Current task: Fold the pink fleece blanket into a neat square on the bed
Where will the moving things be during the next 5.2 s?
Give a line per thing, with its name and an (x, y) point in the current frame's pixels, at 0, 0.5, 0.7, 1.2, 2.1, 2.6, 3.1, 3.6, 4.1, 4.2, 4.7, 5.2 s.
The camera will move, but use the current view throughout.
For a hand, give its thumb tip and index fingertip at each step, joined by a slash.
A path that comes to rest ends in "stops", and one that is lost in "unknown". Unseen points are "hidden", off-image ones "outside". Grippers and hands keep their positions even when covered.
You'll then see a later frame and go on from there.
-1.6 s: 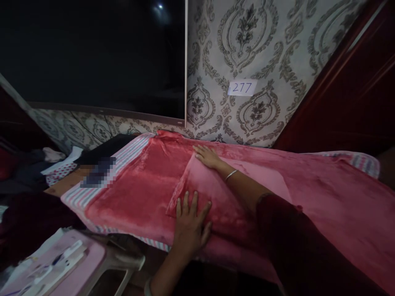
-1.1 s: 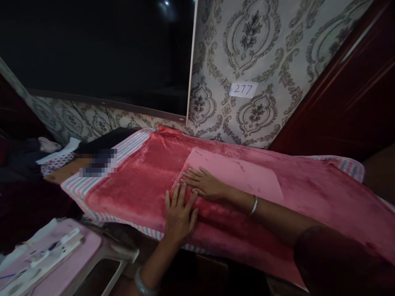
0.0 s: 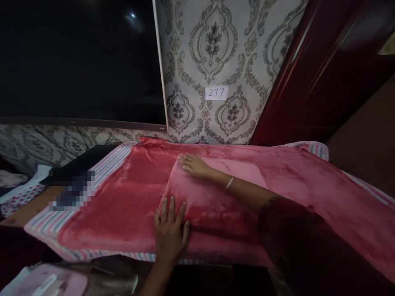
left hand: (182, 220)/(185, 203) (237, 236)/(234, 215) (234, 236)/(232, 216) (231, 234)/(233, 216) (266, 249)/(264, 221) (264, 245)/(263, 220) (287, 257)/(286, 229) (280, 256)/(284, 231) (241, 219)/(245, 208) (217, 202)/(216, 187) unknown
right hand: (181, 169)/(177, 161) (201, 189)/(193, 177) (200, 174)/(194, 165) (200, 162)/(198, 155) (226, 169)/(220, 162) (238, 151)/(232, 148) (239, 187)/(230, 177) (240, 163)/(237, 161) (240, 190)/(230, 180) (234, 198)/(226, 183) (226, 208)/(222, 190) (249, 213)/(241, 196)

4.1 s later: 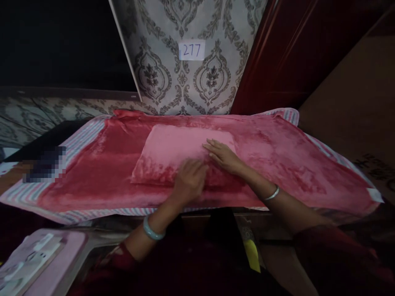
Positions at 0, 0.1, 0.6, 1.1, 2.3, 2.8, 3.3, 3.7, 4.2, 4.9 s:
left hand: (203, 174)/(209, 166) (185, 163)/(186, 151) unknown
right hand: (208, 153)/(201, 145) (202, 160)/(197, 148) (196, 169)/(194, 155) (215, 171)/(211, 158) (242, 179)/(241, 164) (195, 168)/(193, 155) (196, 168)/(194, 155) (198, 166)/(196, 154) (197, 164)/(189, 156) (205, 135)/(203, 129)

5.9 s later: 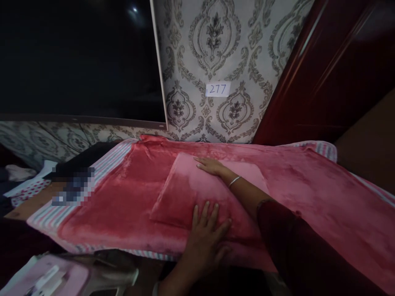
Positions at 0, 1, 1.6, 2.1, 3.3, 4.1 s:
left hand: (228, 249)/(232, 220) (179, 215)/(181, 200) (179, 210)/(180, 192) (254, 246)/(257, 221) (192, 220)/(196, 200) (234, 239)/(246, 214)
right hand: (196, 166)/(194, 158) (174, 162)/(172, 159) (213, 180)/(207, 167) (232, 179)/(226, 167) (264, 220)/(254, 199) (273, 239)/(271, 216)

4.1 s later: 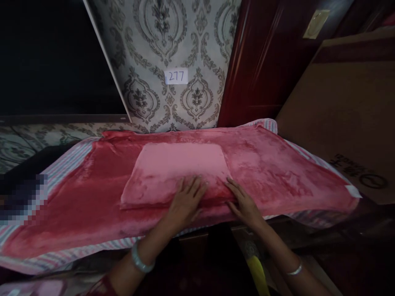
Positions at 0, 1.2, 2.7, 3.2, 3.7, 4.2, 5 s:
folded pink fleece blanket: (180, 172) (195, 104) (185, 156) (182, 173) (180, 174) stops
left hand: (198, 208)/(206, 185) (186, 34)/(179, 24) (117, 170)/(114, 168) unknown
right hand: (228, 199)/(224, 182) (199, 184)/(173, 187) unknown

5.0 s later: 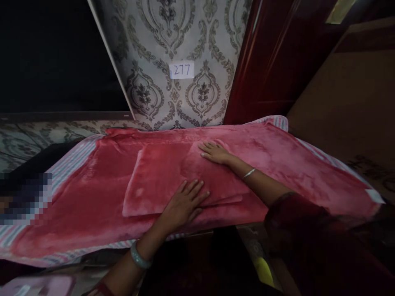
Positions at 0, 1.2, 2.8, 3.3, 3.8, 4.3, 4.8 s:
left hand: (201, 210)/(209, 194) (168, 154)/(165, 147) unknown
right hand: (200, 156)/(198, 148) (201, 147)/(199, 138) (213, 143)/(213, 144) (218, 144)/(217, 144) (224, 150)/(220, 151) (228, 165)/(228, 163) (238, 177)/(238, 181)

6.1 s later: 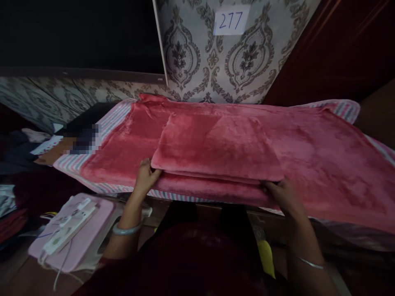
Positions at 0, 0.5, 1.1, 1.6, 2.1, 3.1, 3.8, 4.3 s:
folded pink fleece blanket: (216, 146) (216, 146) (212, 146) stops
left hand: (161, 167)/(159, 168) (160, 164)/(159, 166) (159, 160)/(154, 166) (155, 158)/(152, 162) (186, 154)/(183, 138) (192, 140)/(197, 131) (189, 128)/(188, 119) (214, 128)/(211, 118)
right hand: (260, 178)/(265, 186) (272, 178)/(273, 171) (273, 172)/(272, 171) (271, 171)/(270, 172) (229, 156)/(228, 140) (177, 170)/(169, 155) (177, 167)/(169, 154) (217, 136)/(218, 125)

